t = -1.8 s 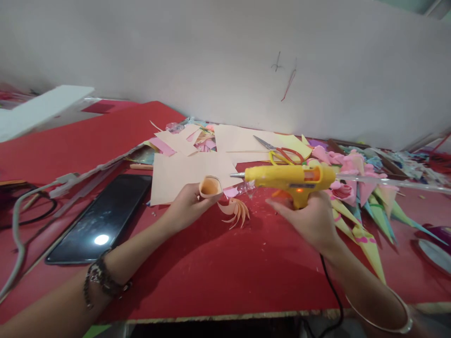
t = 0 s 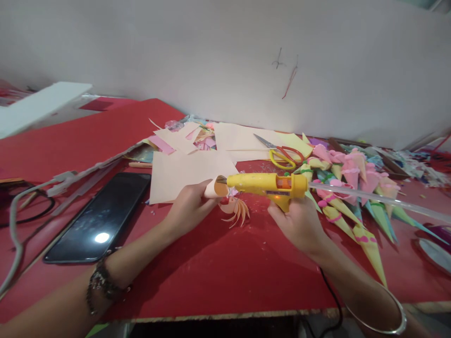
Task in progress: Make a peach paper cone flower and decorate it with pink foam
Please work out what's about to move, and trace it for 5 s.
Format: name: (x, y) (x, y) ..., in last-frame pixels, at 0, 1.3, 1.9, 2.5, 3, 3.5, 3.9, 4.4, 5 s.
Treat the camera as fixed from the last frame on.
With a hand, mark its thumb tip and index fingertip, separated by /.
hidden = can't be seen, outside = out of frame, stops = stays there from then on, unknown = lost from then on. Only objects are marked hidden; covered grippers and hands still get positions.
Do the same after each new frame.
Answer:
yellow hot glue gun: (271, 185) (275, 184) (272, 188) (269, 193) (277, 191) (275, 192) (273, 194) (274, 190) (287, 174)
left hand: (218, 195)/(219, 202) (222, 197)/(217, 202) (222, 197)/(219, 203) (212, 193)/(213, 199) (213, 189)/(205, 196) (215, 191)/(206, 195) (205, 189)/(205, 192) (206, 191)/(206, 193) (209, 188)/(205, 194)
right hand: (275, 201)/(273, 208) (273, 198)/(276, 204) (274, 203)/(275, 211) (275, 208)/(274, 212) (272, 202)/(276, 204) (275, 202)/(278, 204) (275, 205)/(274, 204) (276, 208)/(279, 216) (278, 189)/(284, 195)

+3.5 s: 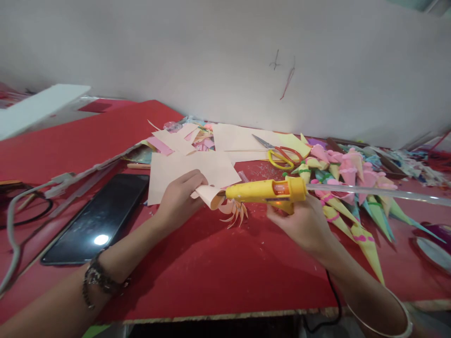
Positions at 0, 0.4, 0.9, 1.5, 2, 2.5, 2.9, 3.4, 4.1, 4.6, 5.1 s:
yellow hot glue gun: (271, 192) (269, 194) (270, 190) (283, 174) (280, 174) stops
peach paper cone: (209, 196) (209, 194) (210, 194) (210, 186) (211, 183) (211, 182) (211, 184) (213, 185) (230, 217) (234, 204) (234, 204)
peach paper petal swirl: (235, 212) (235, 212) (235, 212) (235, 212) (235, 212) (235, 212) (232, 213) (240, 213) (264, 207) (244, 213) (237, 234)
left hand: (213, 191)/(204, 195) (203, 190)/(203, 193) (204, 191)/(204, 194) (207, 189)/(203, 195) (208, 190)/(200, 197) (206, 189)/(202, 196) (207, 191)/(206, 196) (209, 191)/(207, 196) (220, 221)/(226, 214) (231, 230)/(228, 182) (246, 261)/(254, 230)
right hand: (273, 202)/(275, 204) (273, 205)/(272, 204) (273, 208)/(277, 216) (276, 189)/(282, 195) (280, 185)/(282, 180) (273, 195)/(281, 202) (244, 216)/(233, 211) (252, 213)/(244, 213) (279, 194)/(278, 193) (262, 207)/(265, 207) (259, 243)/(248, 249)

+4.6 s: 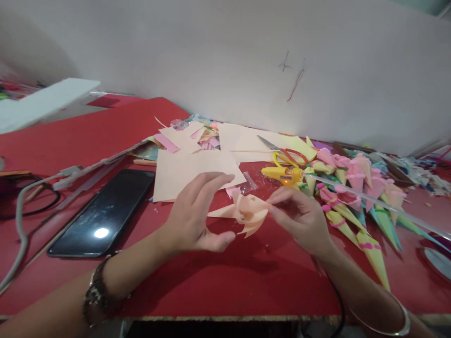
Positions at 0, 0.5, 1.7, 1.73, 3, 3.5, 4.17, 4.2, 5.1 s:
peach paper petal swirl: (250, 213) (243, 235) (236, 233) (236, 234) (232, 232) (233, 233) (233, 235) stops
left hand: (238, 230)/(236, 181) (251, 262)/(260, 231) (246, 248)/(245, 227) (246, 247)/(245, 227) (246, 235)/(246, 230) (247, 241)/(244, 228) (246, 241)/(244, 235) (247, 243)/(243, 236) (249, 250)/(243, 240)
right hand: (269, 208)/(272, 208) (266, 244)/(255, 250) (243, 251)/(236, 234) (243, 250)/(235, 236) (245, 251)/(242, 234) (245, 247)/(241, 233) (248, 240)/(240, 233) (248, 240)/(240, 233) (248, 249)/(247, 227)

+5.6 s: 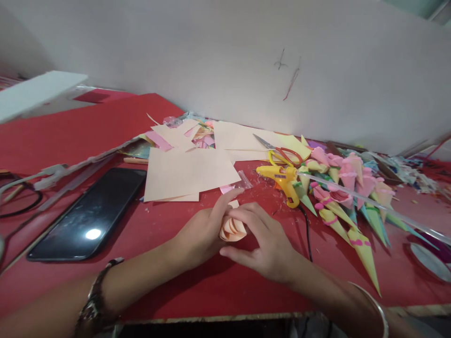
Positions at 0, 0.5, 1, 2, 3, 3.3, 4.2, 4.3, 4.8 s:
peach paper cone: (233, 204) (233, 204) (233, 204) (233, 204) (233, 204) (230, 215) (235, 206) stops
peach paper petal swirl: (233, 228) (238, 228) (244, 221) (243, 218) (252, 212) (255, 207) (260, 204) (260, 205) (257, 206)
left hand: (229, 233)/(241, 193) (235, 239)/(246, 197) (239, 225)/(245, 211) (240, 219)/(236, 217) (228, 205)/(229, 194) (231, 223)/(232, 213) (228, 217)/(241, 202) (227, 218)/(241, 201) (229, 218)/(243, 196)
right hand: (221, 255)/(225, 218) (228, 240)/(225, 226) (240, 231)/(236, 219) (242, 227)/(234, 216) (249, 218)/(245, 212) (250, 212)/(250, 204) (256, 206)/(259, 199) (255, 207)/(258, 199) (252, 210)/(254, 203)

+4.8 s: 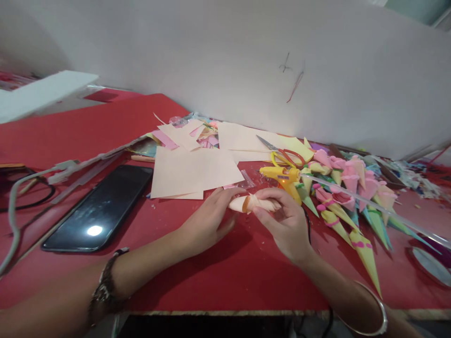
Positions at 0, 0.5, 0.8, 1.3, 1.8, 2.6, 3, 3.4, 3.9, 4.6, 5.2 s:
peach paper cone: (239, 204) (237, 205) (237, 207) (234, 213) (231, 220) (230, 221) (230, 225) (231, 224) (230, 222) (229, 221) (227, 238)
peach paper petal swirl: (261, 204) (256, 207) (257, 209) (250, 217) (244, 223) (242, 220) (241, 221) (241, 222) (242, 220) (240, 219) (240, 234)
left hand: (232, 215)/(247, 195) (233, 213)/(247, 194) (232, 213)/(246, 193) (233, 217)/(241, 205) (230, 221)/(231, 222) (238, 224)/(230, 230) (234, 227)/(233, 230) (233, 226)/(233, 228) (237, 225)/(238, 228) (241, 228)/(239, 231) (248, 262)/(243, 254)
right hand: (256, 208)/(258, 201) (251, 213)/(251, 207) (250, 215)/(248, 210) (246, 226)/(239, 221) (243, 230)/(236, 226) (245, 230)/(235, 228) (242, 234)/(236, 235) (241, 230)/(236, 230) (245, 225)/(234, 216) (235, 237)/(230, 198) (234, 254)/(227, 227)

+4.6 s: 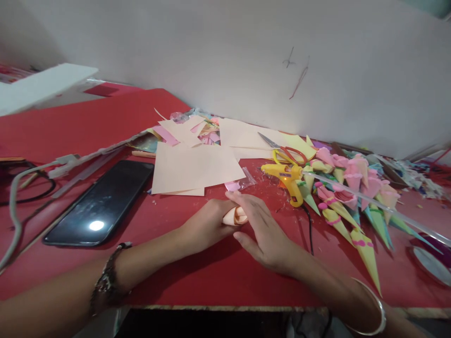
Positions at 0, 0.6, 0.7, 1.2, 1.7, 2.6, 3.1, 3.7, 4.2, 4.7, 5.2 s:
peach paper cone: (230, 218) (228, 235) (232, 230) (236, 237) hidden hidden hidden hidden hidden hidden hidden
peach paper petal swirl: (241, 216) (241, 231) (248, 225) (246, 251) (249, 245) (247, 229) (254, 231) (251, 229) (249, 221) (249, 221) (250, 215)
left hand: (242, 225)/(240, 228) (249, 258)/(244, 251) (253, 249)/(250, 242) (249, 238)/(243, 236) unknown
right hand: (237, 233)/(232, 194) (235, 251)/(228, 223) (236, 244)/(234, 221) (231, 264)/(225, 228) (233, 264)/(231, 236) (240, 230)/(242, 225) (238, 244)/(236, 226) (236, 243)/(238, 227) (237, 236)/(235, 213) (236, 237)/(235, 222) (240, 233)/(235, 213)

